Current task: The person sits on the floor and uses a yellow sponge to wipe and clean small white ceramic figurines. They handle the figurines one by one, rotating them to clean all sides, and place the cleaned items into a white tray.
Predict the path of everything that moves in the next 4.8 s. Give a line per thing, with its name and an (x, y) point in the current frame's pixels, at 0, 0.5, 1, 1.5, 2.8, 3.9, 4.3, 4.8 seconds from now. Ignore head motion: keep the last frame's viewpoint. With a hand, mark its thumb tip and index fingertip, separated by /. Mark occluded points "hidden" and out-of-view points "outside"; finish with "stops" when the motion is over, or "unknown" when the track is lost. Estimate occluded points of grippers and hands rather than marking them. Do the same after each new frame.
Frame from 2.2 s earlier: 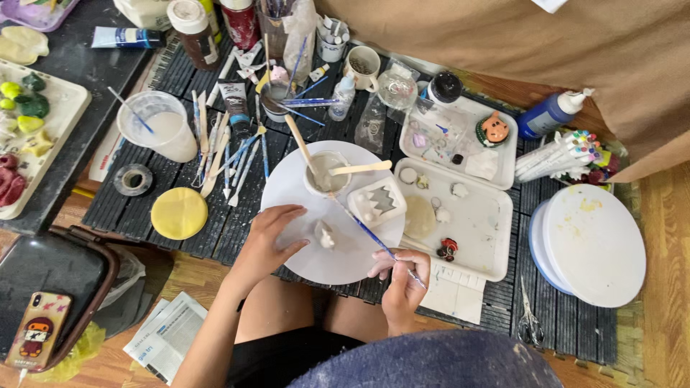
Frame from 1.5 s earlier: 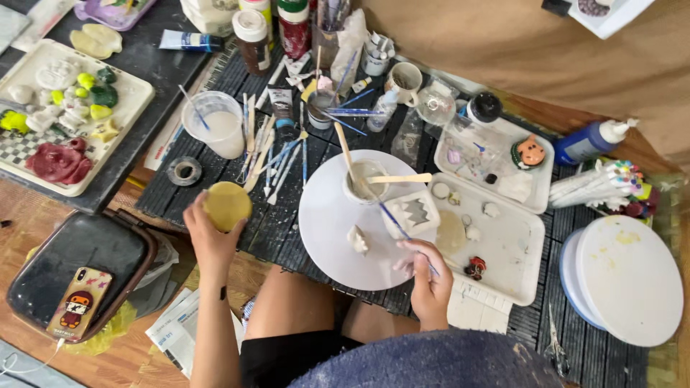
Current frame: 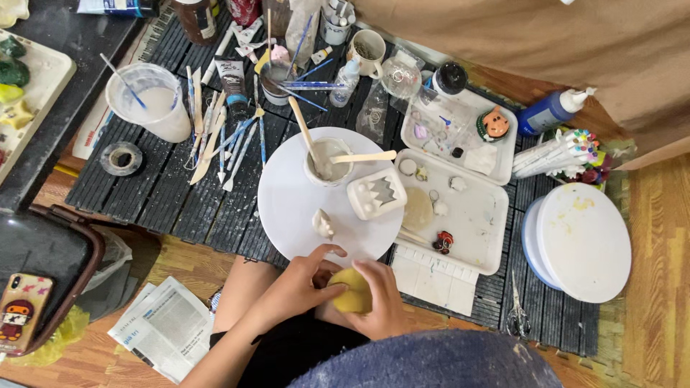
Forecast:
round yellow sponge: (350, 291) (358, 254) (355, 258) (358, 260) (370, 256) (382, 269) (391, 281) (387, 288)
small white spiky figurine: (323, 224) (323, 224) (331, 235) (333, 234) (340, 237) (342, 270) stops
left hand: (344, 290)/(345, 255) (317, 248)/(316, 212) (331, 249)/(332, 226) (335, 247)/(332, 224) (343, 246)/(334, 229) (336, 279)/(345, 261) (339, 285)/(348, 267) (339, 284)/(347, 268)
right hand: (345, 304)/(355, 266) (354, 251)/(363, 240) (346, 252)/(355, 245) (347, 251)/(354, 247) (353, 248)/(358, 245) (364, 268)/(370, 262) (371, 278)/(378, 275) (366, 281)/(372, 280)

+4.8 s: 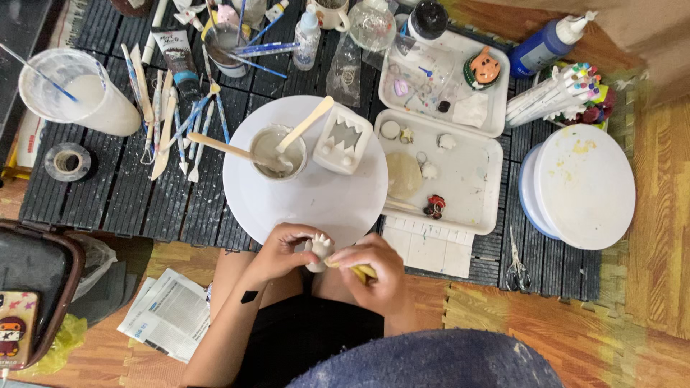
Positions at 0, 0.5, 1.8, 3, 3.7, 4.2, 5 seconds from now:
round yellow sponge: (360, 271) (374, 247) (370, 256) (356, 252) (330, 250) (333, 259) (334, 253)
small white spiky figurine: (319, 252) (316, 234) (345, 230) (327, 225) (318, 217) (310, 217) (305, 214)
left hand: (317, 261)/(325, 241) (319, 250)/(321, 225) (351, 243)/(338, 220) (328, 234)/(326, 216) (319, 220)/(315, 209) (313, 219)/(303, 210) (305, 212)/(301, 202)
right hand: (342, 259)/(347, 259) (368, 235)/(377, 231) (362, 243)/(374, 244) (343, 246)/(351, 248) (332, 251)/(338, 255) (319, 249)/(328, 251) (320, 239)/(330, 244)

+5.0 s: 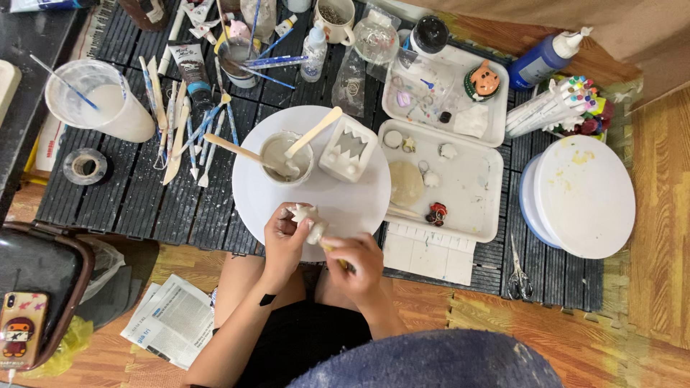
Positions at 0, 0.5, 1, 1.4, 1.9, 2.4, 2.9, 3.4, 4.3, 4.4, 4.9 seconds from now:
round yellow sponge: (339, 259) (329, 256) (317, 248) (345, 238) (350, 230) (331, 261) (324, 249) (336, 240) (355, 243) (347, 244) (365, 251)
small white spiky figurine: (309, 221) (305, 214) (301, 215) (307, 212) (311, 219) (307, 214) (300, 217) (295, 226) (297, 218) (298, 220) (310, 228)
left hand: (310, 219)/(306, 209) (310, 216)/(306, 205) (304, 208)/(303, 199) (310, 217)/(309, 200) (321, 224)/(311, 204) (307, 214)/(309, 201) (290, 205)/(307, 195) (295, 227)/(307, 200) (292, 222)/(303, 195) (296, 227)/(305, 199) (323, 238)/(312, 212)
right hand: (325, 245)/(335, 249) (317, 246)/(325, 249) (315, 245)/(319, 251) (331, 225)/(339, 224) (337, 223)/(342, 221) (319, 250)/(323, 253) (306, 235)/(315, 239) (319, 227)/(330, 229) (347, 229)/(356, 230) (336, 231)/(346, 230) (358, 241)/(366, 237)

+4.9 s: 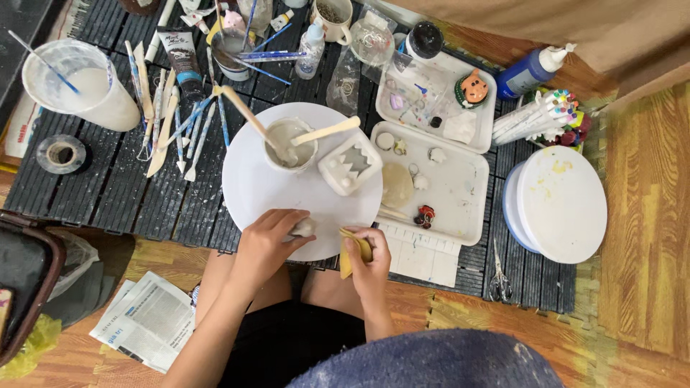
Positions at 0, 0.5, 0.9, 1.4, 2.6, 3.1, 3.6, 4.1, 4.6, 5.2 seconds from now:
round yellow sponge: (354, 251) (345, 260) (344, 243) (345, 238) (351, 253) (350, 243) (347, 235) (348, 232) (347, 245) (336, 240)
left hand: (313, 238)/(303, 211) (291, 251)/(285, 220) (308, 250)/(299, 201) (317, 251)/(305, 195) (315, 249)/(306, 200) (319, 244)/(303, 205) (319, 245)/(306, 208) stops
right hand: (347, 241)/(355, 237) (342, 250)/(351, 243) (335, 239)/(343, 230) (336, 235)/(342, 222) (338, 247)/(349, 245) (340, 241)/(350, 232) (335, 232)/(342, 221) (336, 229)/(343, 218) (350, 228)/(352, 215) (331, 237)/(330, 227)

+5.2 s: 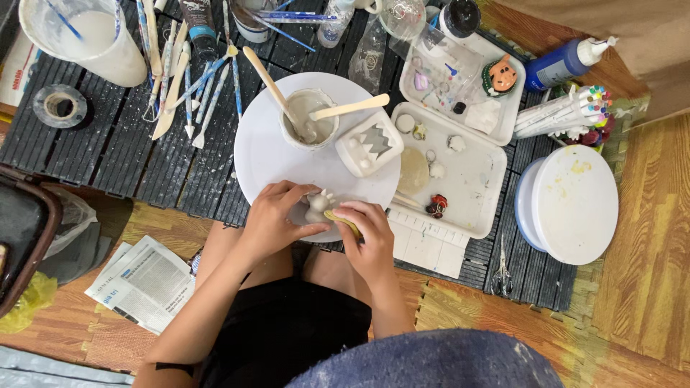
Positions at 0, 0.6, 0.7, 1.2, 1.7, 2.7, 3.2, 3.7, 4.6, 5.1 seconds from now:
round yellow sponge: (345, 223) (330, 219) (332, 219) (334, 222) (345, 227) (365, 236) (357, 237) (346, 220) (352, 224) (355, 224)
small white spiky figurine: (318, 206) (326, 208) (328, 208) (328, 212) (326, 212) (338, 219) (339, 209) (344, 199) (325, 195) (323, 195)
left hand: (327, 229)/(315, 189) (331, 226)/(324, 192) (332, 227)/(325, 193) (334, 232)/(326, 196) (332, 234)/(324, 197) (345, 237)/(328, 209) (338, 229)/(332, 198) (337, 216)/(330, 196) (328, 213)/(316, 187) (325, 210)/(314, 185)
right hand: (339, 219)/(340, 209) (333, 223)/(331, 214) (336, 225)/(333, 216) (341, 230)/(337, 222) (339, 235)/(331, 222) (356, 233)/(357, 225) (351, 228)/(353, 216) (341, 217)/(348, 217) (342, 217)/(353, 210) (342, 218)/(354, 213)

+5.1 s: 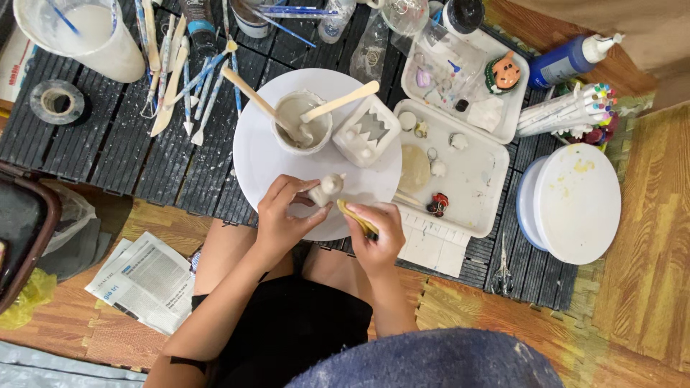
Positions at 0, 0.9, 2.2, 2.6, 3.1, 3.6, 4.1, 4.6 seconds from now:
round yellow sponge: (358, 219) (347, 233) (371, 235) (377, 234) (379, 231) (367, 240) (341, 219) (348, 217)
small white spiky figurine: (327, 190) (327, 195) (331, 197) (331, 202) (331, 208) (325, 194) (325, 189) (319, 191)
left hand: (328, 205)/(318, 179) (326, 219)/(320, 193) (325, 218)/(324, 188) (328, 222)/(323, 193) (334, 230)/(326, 205) (314, 205)/(330, 197) (314, 203)/(330, 195) (314, 206)/(324, 188)
right hand: (346, 213)/(357, 208) (339, 223)/(345, 217) (355, 229)/(366, 225) (370, 221)/(386, 236) (371, 222)/(388, 236) (363, 230)/(381, 240) (334, 219)/(344, 237) (341, 215)/(352, 231)

